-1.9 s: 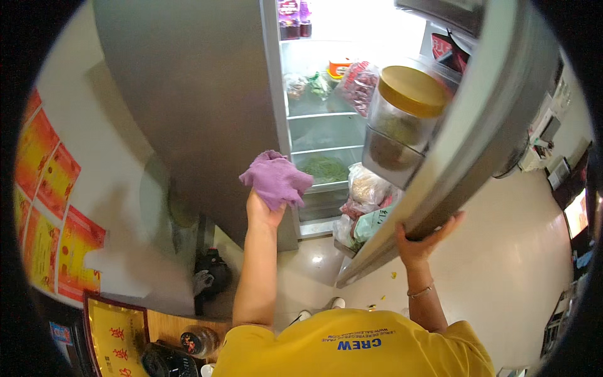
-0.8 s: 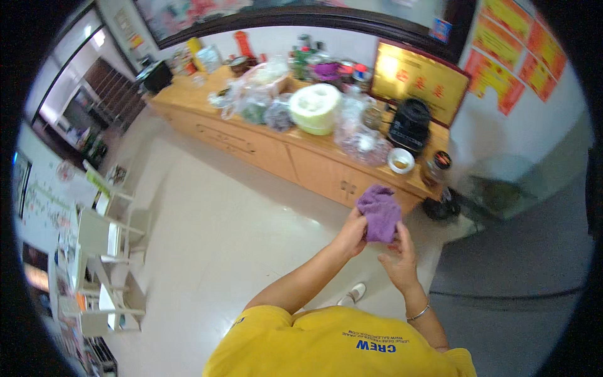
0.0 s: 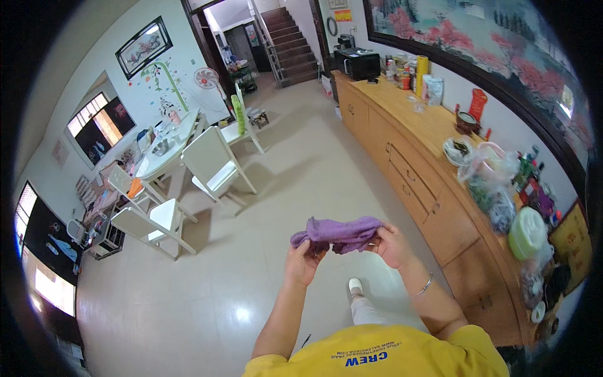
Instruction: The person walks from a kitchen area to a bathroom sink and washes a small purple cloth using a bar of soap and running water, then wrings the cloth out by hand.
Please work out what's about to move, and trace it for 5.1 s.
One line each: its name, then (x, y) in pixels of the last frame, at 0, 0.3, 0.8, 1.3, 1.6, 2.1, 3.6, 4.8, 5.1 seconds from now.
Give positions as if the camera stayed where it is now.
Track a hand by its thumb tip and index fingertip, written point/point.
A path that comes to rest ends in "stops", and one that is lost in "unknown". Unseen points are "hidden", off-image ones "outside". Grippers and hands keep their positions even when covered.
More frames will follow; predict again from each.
purple cloth: (337, 234) (310, 153) (274, 122) (293, 94) (283, 69) (283, 72) (272, 68) (267, 63) (268, 68)
left hand: (308, 241)/(309, 232) (282, 165)/(278, 159) (251, 123)/(253, 124) (280, 94)/(281, 94) (265, 73)/(267, 73) (274, 76)/(275, 77) (259, 70)/(258, 70) (255, 67)/(256, 68) (258, 71)/(259, 72)
right hand: (377, 227)/(367, 223) (346, 142)/(335, 140) (295, 103)/(289, 106) (309, 85)/(306, 86) (298, 64)/(294, 65) (293, 65)/(291, 66) (285, 66)/(283, 65) (274, 58)/(272, 60) (274, 63)/(273, 65)

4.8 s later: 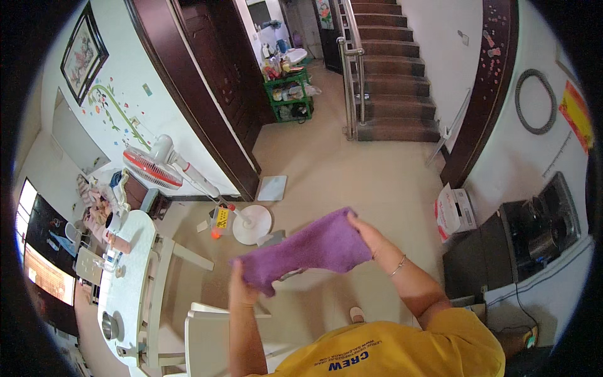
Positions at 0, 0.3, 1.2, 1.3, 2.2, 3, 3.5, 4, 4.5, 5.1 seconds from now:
purple cloth: (303, 251) (310, 232) (297, 116) (300, 105) (295, 55) (284, 38) (270, 42) (288, 55) stops
left hand: (244, 261)/(251, 255) (270, 240)/(273, 237) (262, 117)/(269, 117) (267, 106)/(273, 107) (275, 57)/(278, 60) (268, 38)/(265, 39) (256, 43)/(254, 44) (280, 53)/(282, 55) (288, 57)/(288, 59) (288, 58)/(288, 60)
right hand: (345, 220)/(335, 222) (343, 203)/(337, 206) (326, 97)/(318, 103) (328, 89)/(320, 93) (313, 46)/(307, 49) (297, 32)/(292, 34) (279, 38)/(275, 39) (291, 54)/(290, 55) (281, 59)/(283, 61) (279, 60)/(280, 61)

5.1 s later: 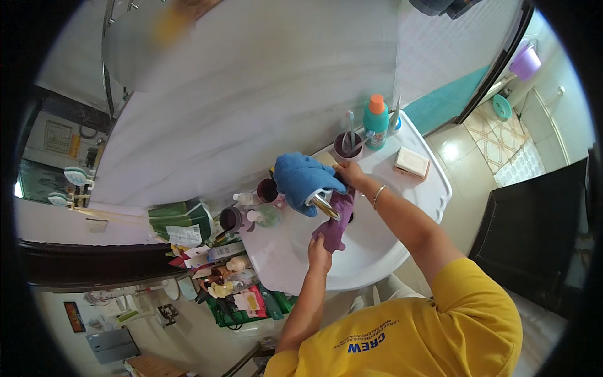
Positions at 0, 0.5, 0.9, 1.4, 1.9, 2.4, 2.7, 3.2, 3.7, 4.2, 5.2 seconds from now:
purple cloth: (337, 221) (364, 231) (344, 238) (361, 224) (362, 236) (347, 228) (360, 236) (353, 240) (349, 224) (349, 231) (340, 226)
left hand: (321, 232)/(326, 225) (341, 228)/(347, 223) (329, 231)/(340, 227) (345, 221)/(350, 221) (347, 222)/(355, 219) (342, 222)/(346, 221) (348, 220)/(356, 220) (337, 227)/(340, 228) (346, 220)/(351, 217) (331, 224)/(338, 221) (327, 232)/(319, 230)
right hand: (333, 168)/(337, 173) (377, 204)/(378, 206) (363, 241)/(365, 233) (365, 211)/(366, 212) (346, 223)/(352, 220) (343, 235)/(346, 235) (348, 218)/(353, 221) (355, 235)/(359, 228) (345, 228)/(347, 223) (352, 209)/(358, 208) (359, 212)/(360, 205)

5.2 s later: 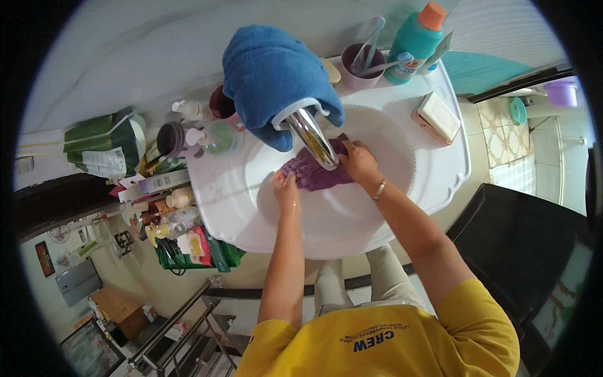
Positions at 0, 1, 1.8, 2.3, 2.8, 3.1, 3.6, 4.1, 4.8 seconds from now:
purple cloth: (314, 170) (317, 179) (311, 185) (331, 191) (343, 158) (349, 157) (344, 161) (343, 164) (373, 156)
white bar of soap: (438, 117) (438, 117) (438, 117) (438, 117) (438, 117) (438, 117) (431, 107) (426, 118) (413, 125)
pink soap dish: (434, 123) (434, 123) (434, 123) (434, 123) (434, 123) (434, 123) (434, 123) (415, 129) (410, 147)
left hand: (295, 174)/(285, 169) (273, 178)/(270, 166) (313, 167)/(322, 164) (317, 171)/(325, 174) (333, 161)/(327, 155) (334, 160)/(328, 155) (334, 176)/(325, 174) (329, 176)/(321, 167) (394, 137)/(391, 138)
right hand: (341, 157)/(345, 149) (365, 158)/(369, 156) (309, 200)/(313, 197) (330, 165)/(336, 166) (353, 113)/(336, 85) (407, 125)/(414, 102) (425, 118)/(440, 100) (425, 130)/(437, 111) (418, 135)/(427, 118)

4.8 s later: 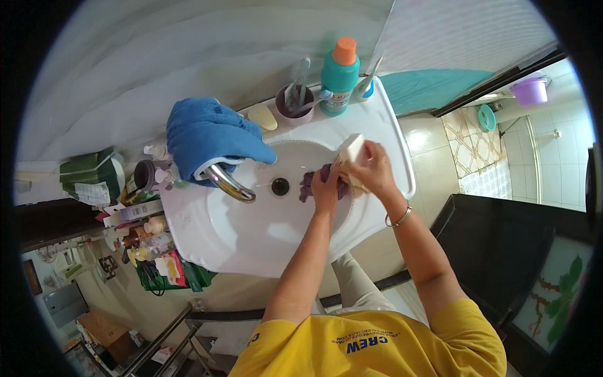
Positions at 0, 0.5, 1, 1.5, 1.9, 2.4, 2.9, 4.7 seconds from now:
purple cloth: (318, 184) (301, 197) (280, 228) (294, 199) (276, 224) (295, 208) (284, 218) (283, 216)
white bar of soap: (350, 154) (326, 184) (262, 216) (269, 231) (262, 217) (284, 199) (271, 204) (273, 202)
pink soap dish: (350, 173) (363, 140) stops
left hand: (336, 166)/(335, 166) (292, 199)/(300, 185) (262, 217)/(262, 208) (253, 225)/(265, 214) (257, 217)/(264, 206) (281, 208)/(281, 196) (255, 208)/(275, 195) (258, 199)/(279, 189)
right hand: (354, 163)/(365, 145) (324, 186)/(324, 169) (280, 211)/(275, 200) (293, 193)/(283, 198) (279, 222)/(274, 211) (283, 205)/(288, 186) (274, 210)/(271, 200) (285, 216)/(276, 196)

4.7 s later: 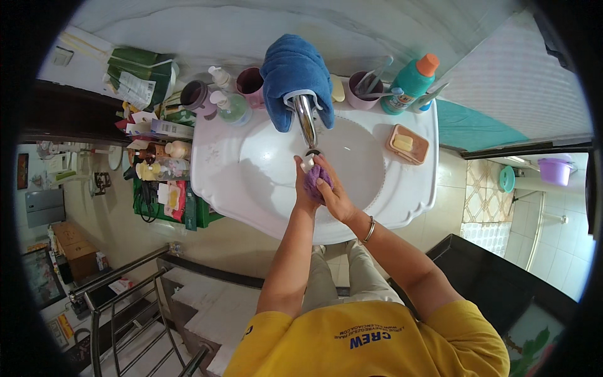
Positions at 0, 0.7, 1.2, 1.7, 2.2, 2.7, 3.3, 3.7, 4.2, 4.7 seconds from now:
purple cloth: (317, 180) (326, 155) (311, 172) (329, 170) (335, 171) (328, 169) (320, 167) (316, 183) (347, 182) (316, 183)
white bar of soap: (307, 167) (314, 157) (334, 177) (343, 181) (325, 181) (306, 180) (321, 164) (299, 182) (328, 173) (334, 176)
left hand: (294, 159)/(318, 157) (312, 157)/(325, 151) (297, 165)/(302, 157) (320, 171)/(326, 158) (313, 173)/(315, 167) (286, 169)/(306, 156) (316, 171)/(310, 151) (295, 167)/(313, 158) (295, 167)/(316, 156) (304, 172)/(314, 168)
right hand: (319, 181)/(317, 161) (309, 162)/(335, 135) (338, 159)/(328, 158) (355, 159)/(339, 160) (355, 155)/(344, 152) (361, 159)/(357, 156) (322, 167)/(328, 144) (304, 192)/(315, 160) (331, 165)/(324, 161) (325, 168)/(324, 170)

